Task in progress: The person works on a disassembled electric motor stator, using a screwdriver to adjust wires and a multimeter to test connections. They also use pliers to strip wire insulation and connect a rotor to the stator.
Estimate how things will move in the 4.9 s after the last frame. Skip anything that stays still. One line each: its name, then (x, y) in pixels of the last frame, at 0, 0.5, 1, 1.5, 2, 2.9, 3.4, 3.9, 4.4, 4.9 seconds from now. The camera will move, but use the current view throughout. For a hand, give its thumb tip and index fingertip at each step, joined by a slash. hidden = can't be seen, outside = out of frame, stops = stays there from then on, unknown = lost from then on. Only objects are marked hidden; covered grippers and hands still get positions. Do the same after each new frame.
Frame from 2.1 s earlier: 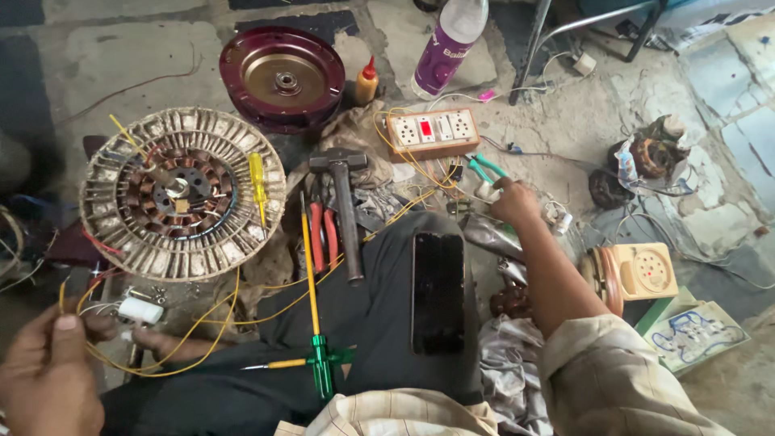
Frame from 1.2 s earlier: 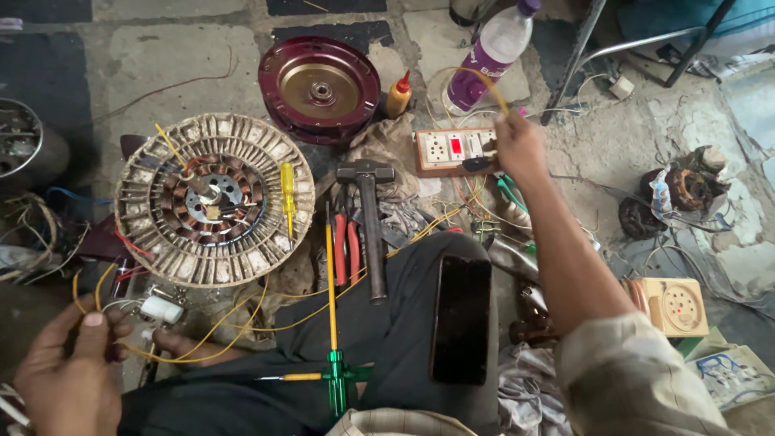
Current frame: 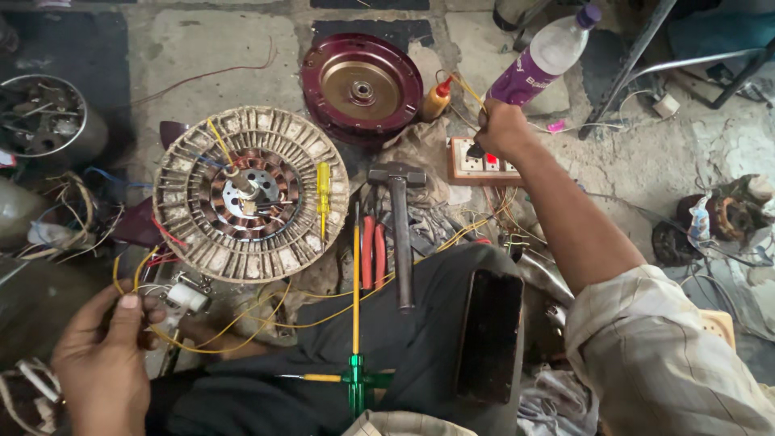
yellow test lead wires: (163, 335) (163, 339) (181, 332) (208, 320) (245, 277) (240, 297) (247, 299) (250, 294) (240, 298) (252, 296)
left hand: (133, 299)/(128, 285) (132, 300)/(129, 285) (136, 293)/(141, 285) (178, 289)/(184, 279) (249, 294)/(251, 283) (152, 192)/(156, 191) (146, 187)/(148, 187) (156, 185)/(153, 183) (159, 185)/(158, 183) (171, 184)/(169, 181)
right hand: (480, 134)/(486, 120) (478, 132)/(483, 121) (482, 159)/(501, 123) (471, 355)/(501, 299) (276, 346)/(270, 312) (316, 237)/(317, 212) (311, 237)/(313, 214) stops

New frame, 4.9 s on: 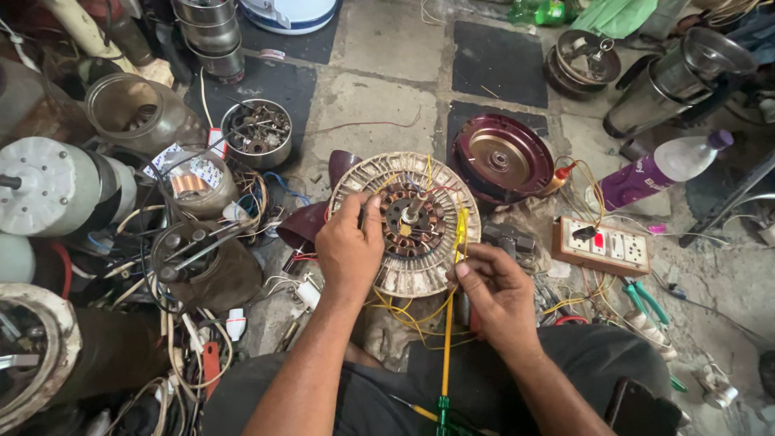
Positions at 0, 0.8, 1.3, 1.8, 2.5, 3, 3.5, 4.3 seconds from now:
yellow test lead wires: (406, 310) (419, 293) (421, 292) (419, 293) stops
right hand: (462, 272)/(464, 249) (487, 190)/(483, 174) (483, 189)/(479, 172) stops

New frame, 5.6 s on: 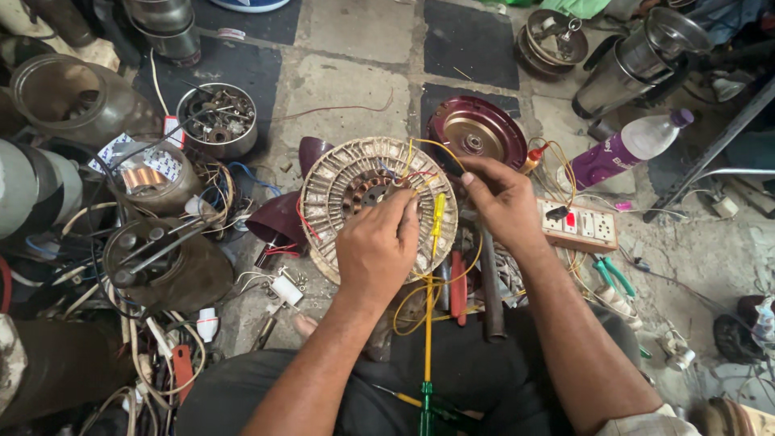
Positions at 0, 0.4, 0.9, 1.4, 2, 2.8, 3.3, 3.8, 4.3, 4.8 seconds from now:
yellow test lead wires: (424, 281) (426, 282) (373, 309) (349, 288) (320, 281) stops
round motor stator in cream ribbed housing: (378, 210) (378, 210) (378, 210) (378, 210) (378, 210) (365, 212) (352, 217) stops
left hand: (413, 207)/(411, 194) (411, 210)/(409, 194) (336, 241)/(336, 242) (331, 249)/(337, 250) (287, 218)/(297, 220) (299, 219)/(309, 218) (295, 222)/(306, 220) stops
right hand: (464, 178)/(460, 159) (465, 180)/(461, 162) (424, 258)/(426, 240) (357, 290)/(354, 267) (433, 244)/(440, 225) (411, 221)/(416, 218) (394, 230)/(402, 225) stops

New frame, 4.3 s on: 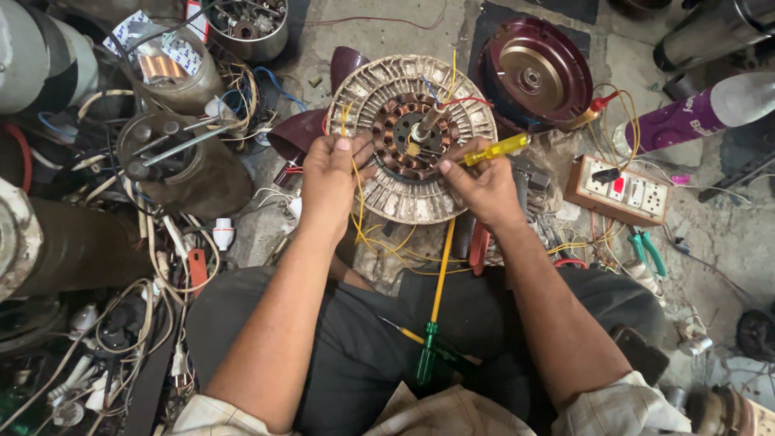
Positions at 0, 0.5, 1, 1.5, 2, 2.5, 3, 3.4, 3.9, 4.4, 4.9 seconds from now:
round motor stator in cream ribbed housing: (412, 138) (414, 138) (420, 139) (430, 139) (441, 136) (437, 136) stops
small yellow tester screwdriver: (489, 151) (489, 153) (497, 150) (502, 152) (532, 157) (528, 153) stops
right hand: (444, 167)/(454, 161) (443, 169)/(454, 162) (449, 165)/(458, 160) (447, 166)/(458, 160) (485, 137)/(491, 144) (480, 134)/(487, 140) stops

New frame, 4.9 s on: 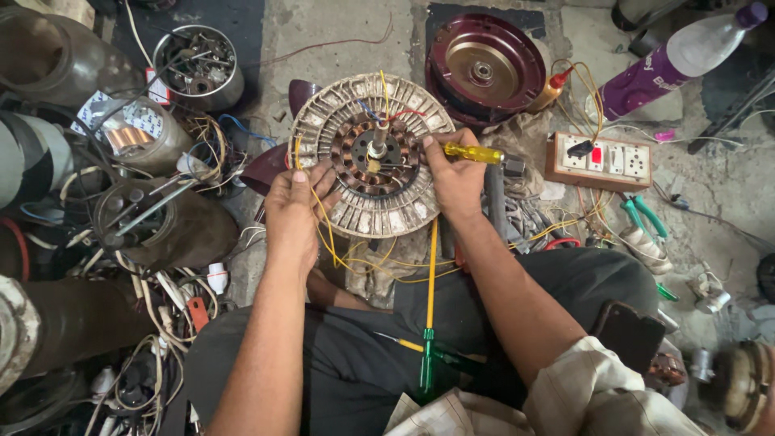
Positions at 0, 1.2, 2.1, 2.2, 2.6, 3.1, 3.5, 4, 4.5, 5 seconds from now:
yellow test lead wires: (329, 224) (368, 206) (404, 255) (402, 255) (402, 262) (403, 264) stops
small yellow tester screwdriver: (469, 151) (449, 139) stops
left hand: (298, 172)/(310, 172) (359, 181)/(361, 180) (358, 149)/(349, 147) (360, 160)/(350, 157) (373, 179)/(364, 172) (377, 181)/(367, 173) stops
right hand: (428, 139)/(436, 144) (370, 216)/(373, 208) (488, 194)/(487, 172) (491, 194)/(491, 174) (487, 199)/(483, 179) (479, 200)/(476, 180) (470, 199)/(468, 175) (471, 200)/(467, 180) (477, 200)/(475, 177) (471, 199)/(469, 177)

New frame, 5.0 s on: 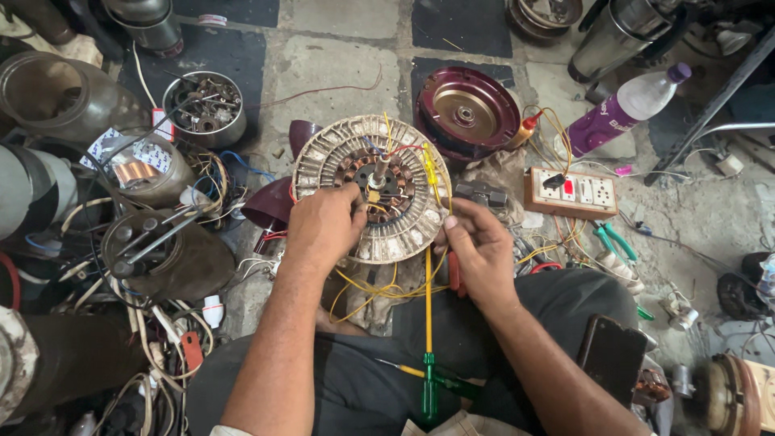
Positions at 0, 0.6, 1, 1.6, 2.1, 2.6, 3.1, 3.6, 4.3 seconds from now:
yellow test lead wires: (390, 289) (391, 289) (392, 287) (392, 284) (393, 286) (393, 287) (393, 287) (389, 288) (333, 197)
left hand: (364, 211)/(356, 205) (364, 212)/(355, 204) (363, 209)/(355, 204) (363, 211)/(353, 204) (365, 210)/(354, 205) (365, 210)/(354, 205) (364, 212)/(355, 205) (365, 209)/(355, 206) (307, 159)/(309, 165)
right hand: (452, 222)/(448, 202) (458, 221)/(457, 201) (443, 210)/(441, 200) (442, 208)/(442, 200) (440, 205)/(441, 194) (440, 210)/(439, 198) (439, 211)/(439, 200) (437, 214)/(438, 203) (339, 198)/(347, 190)

